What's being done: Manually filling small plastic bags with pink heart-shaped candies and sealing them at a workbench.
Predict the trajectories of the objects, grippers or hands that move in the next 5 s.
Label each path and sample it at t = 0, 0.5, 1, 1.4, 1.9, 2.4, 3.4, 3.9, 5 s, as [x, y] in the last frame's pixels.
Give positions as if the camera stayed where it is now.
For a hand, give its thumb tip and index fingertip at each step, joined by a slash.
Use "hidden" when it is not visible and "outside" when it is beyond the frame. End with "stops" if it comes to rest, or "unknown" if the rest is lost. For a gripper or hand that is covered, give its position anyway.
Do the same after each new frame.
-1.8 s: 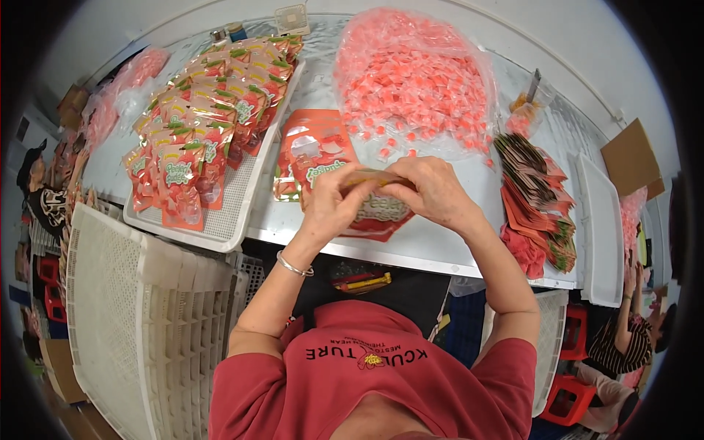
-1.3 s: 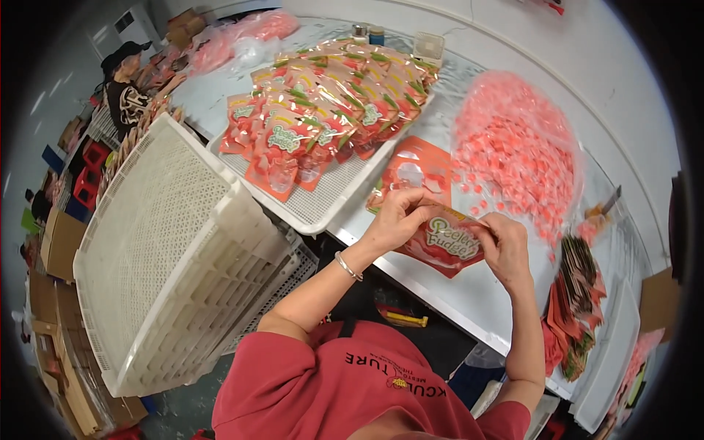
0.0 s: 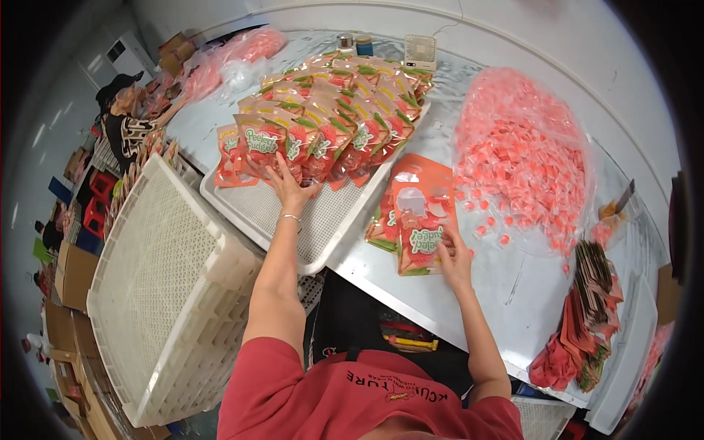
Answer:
red printed candy pouch: [262, 146] [255, 157] [272, 166] [266, 179] stops
red printed candy pouch: [424, 220] [417, 222] [417, 222] [421, 211] [428, 210] [426, 219] [440, 238] [428, 259] [438, 268]
handful of wrapped pink candies: hidden hidden hidden hidden hidden hidden hidden [506, 254] [525, 263]
left hand: [319, 188]/[273, 155] [311, 184]/[268, 156] [325, 179]/[296, 152] [415, 263]/[427, 248] [422, 245]/[419, 240] [430, 226]/[422, 228] [462, 227]/[456, 226] [440, 244]/[432, 245] [455, 246]/[446, 253]
right hand: [431, 244]/[441, 223] [404, 147]/[414, 143] [494, 228]/[505, 212] [510, 264]/[527, 247] [501, 264]/[515, 251] [453, 248]/[454, 241] [439, 274]/[450, 261] [484, 251]/[492, 241] [513, 254]/[512, 252]

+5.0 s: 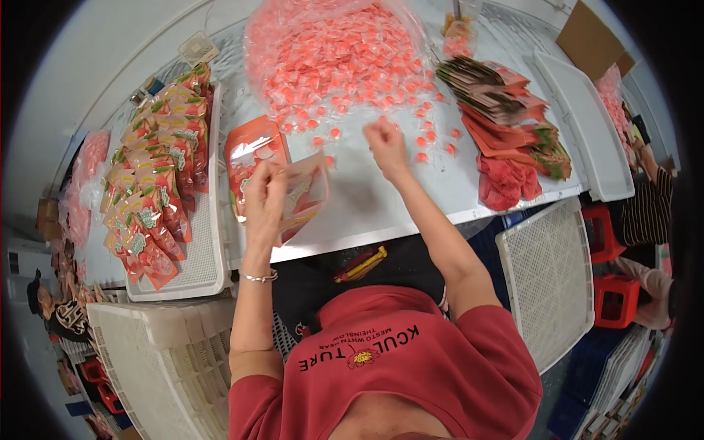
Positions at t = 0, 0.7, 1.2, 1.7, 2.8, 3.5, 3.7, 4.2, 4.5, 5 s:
red printed candy pouch: [301, 198] [300, 154] [314, 177] [281, 193] [342, 170] [318, 133] [242, 114] [249, 189] [269, 182] [267, 187]
handful of wrapped pink candies: hidden hidden hidden [402, 170] [394, 123] hidden hidden hidden hidden hidden
left hand: [279, 173]/[278, 185] [283, 136]/[287, 148] [285, 151]/[281, 165] [252, 174]/[252, 186] [321, 143]/[321, 158] [289, 96]/[288, 110] [206, 100]/[213, 111] [208, 167]/[210, 186] [224, 158]/[224, 178] [216, 162]/[219, 177]
right hand: [364, 129]/[363, 129] [300, 178]/[309, 148] [391, 133]/[397, 125] [440, 142]/[439, 139] [391, 102]/[385, 108] [323, 166]/[322, 133] [266, 135]/[260, 120] [318, 159]/[318, 142] [367, 145]/[365, 126] [373, 113]/[373, 114]

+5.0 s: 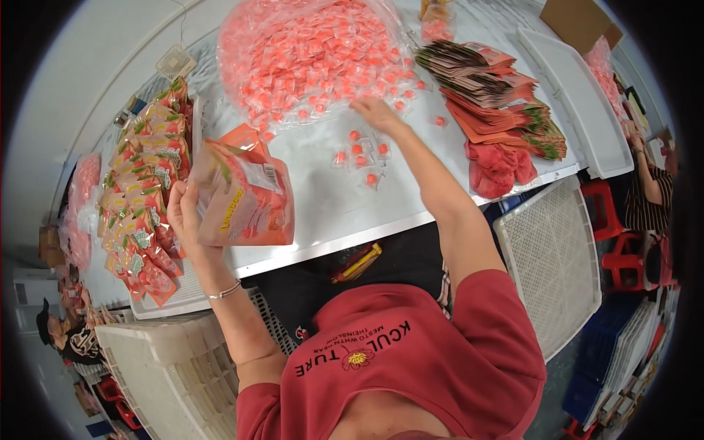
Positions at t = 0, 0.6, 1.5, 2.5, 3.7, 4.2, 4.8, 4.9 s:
red printed candy pouch: [246, 200] [263, 193] [279, 153] [275, 188] [247, 235] [158, 234] [157, 187] [151, 177]
handful of wrapped pink candies: [363, 157] [359, 131] hidden hidden hidden hidden hidden hidden
left hand: [189, 185]/[194, 199] [225, 166]/[230, 177] [271, 125]/[276, 134] [261, 141]/[276, 142] [266, 188]/[269, 180] [138, 220]/[138, 211] [195, 188]/[158, 192] [187, 180]/[151, 190]
right hand: [348, 109]/[350, 110] [344, 131]/[346, 132] [282, 112]/[272, 108] [324, 170]/[312, 160] [283, 177]/[284, 168] [188, 166]/[195, 162] [185, 154]/[183, 136] [229, 125]/[229, 103]

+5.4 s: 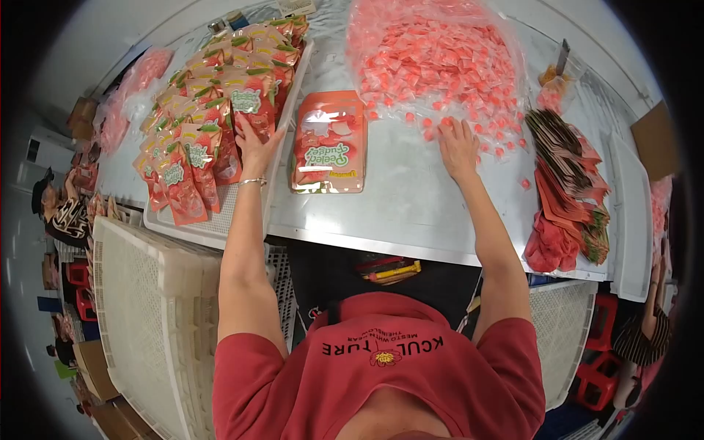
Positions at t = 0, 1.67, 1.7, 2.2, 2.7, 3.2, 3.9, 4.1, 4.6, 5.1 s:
red printed candy pouch: [251, 108] [262, 126] stops
red printed candy pouch: [331, 143] [360, 154] [361, 154] [368, 167] [367, 177] [389, 167] [427, 134] [431, 142] [427, 160] [402, 177]
handful of wrapped pink candies: hidden hidden hidden [470, 192] [470, 192] [455, 174] [449, 157] [445, 148] hidden hidden
left hand: [278, 131]/[238, 116] [351, 138]/[344, 140] [351, 138]/[342, 141] [355, 142]/[346, 156] [352, 150]/[342, 166] [379, 135]/[371, 148] [415, 111]/[409, 120] [423, 117]/[414, 126] [406, 119]/[401, 132] [372, 137]/[364, 152]
right hand: [442, 141]/[445, 125] [438, 146]/[442, 132] [453, 146]/[459, 133] [414, 157]/[423, 142] [501, 173]/[499, 168] [444, 167]/[449, 160] [431, 135]/[431, 126] [417, 157]/[431, 148] [507, 134]/[514, 136] [487, 166]/[495, 160]

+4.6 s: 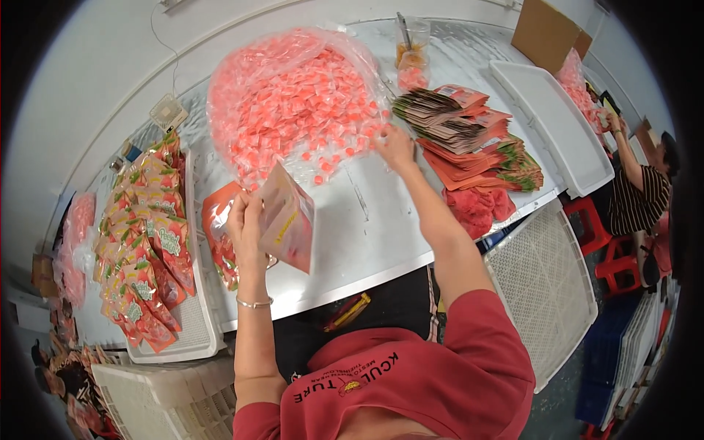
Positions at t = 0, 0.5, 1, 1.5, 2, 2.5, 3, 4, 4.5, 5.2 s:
red printed candy pouch: [287, 220] [271, 248] [252, 264] [266, 243] [302, 228] [287, 215] [233, 220] [251, 283] [250, 284] [282, 239]
handful of wrapped pink candies: hidden [361, 206] [361, 206] [340, 174] [280, 153] hidden hidden hidden hidden hidden
handful of wrapped pink candies: hidden hidden hidden hidden hidden hidden hidden [344, 208] [344, 208] [330, 178]
left hand: [253, 198]/[256, 210] [230, 231]/[232, 246] [214, 251]/[216, 264] [243, 219]/[244, 230] [270, 195]/[272, 202] [258, 185]/[263, 198] [198, 204]/[202, 218] [217, 268]/[218, 282] [216, 271]/[217, 285] [254, 224]/[255, 233]
right hand: [372, 138]/[381, 135] [367, 179]/[372, 168] [365, 187]/[368, 169] [333, 182]/[342, 187] [260, 160]/[271, 155] [273, 236]/[274, 203] [293, 152]/[296, 138] [372, 168]/[359, 168] [336, 172]/[332, 156] [322, 144]/[318, 158]

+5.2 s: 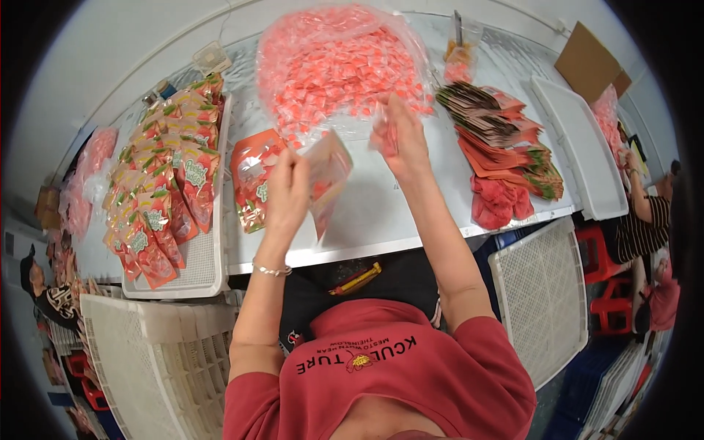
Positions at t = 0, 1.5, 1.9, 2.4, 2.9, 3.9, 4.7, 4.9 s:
red printed candy pouch: [326, 179] [365, 200] [340, 196] [327, 195] [328, 198] [278, 220] [203, 176] [197, 171]
left hand: [302, 158]/[300, 168] [358, 169]/[360, 180] [324, 170]/[331, 175] [321, 176]/[323, 162] [314, 172]/[314, 165] [240, 209]/[247, 203] [237, 191]/[195, 180] [231, 175]/[190, 173]
right hand: [382, 102]/[376, 114] [377, 236]/[364, 214] [351, 218]/[349, 201] [344, 175]/[346, 164] [342, 174]/[343, 164] [294, 182]/[298, 178] [187, 149]/[191, 129] [247, 105]/[251, 94]

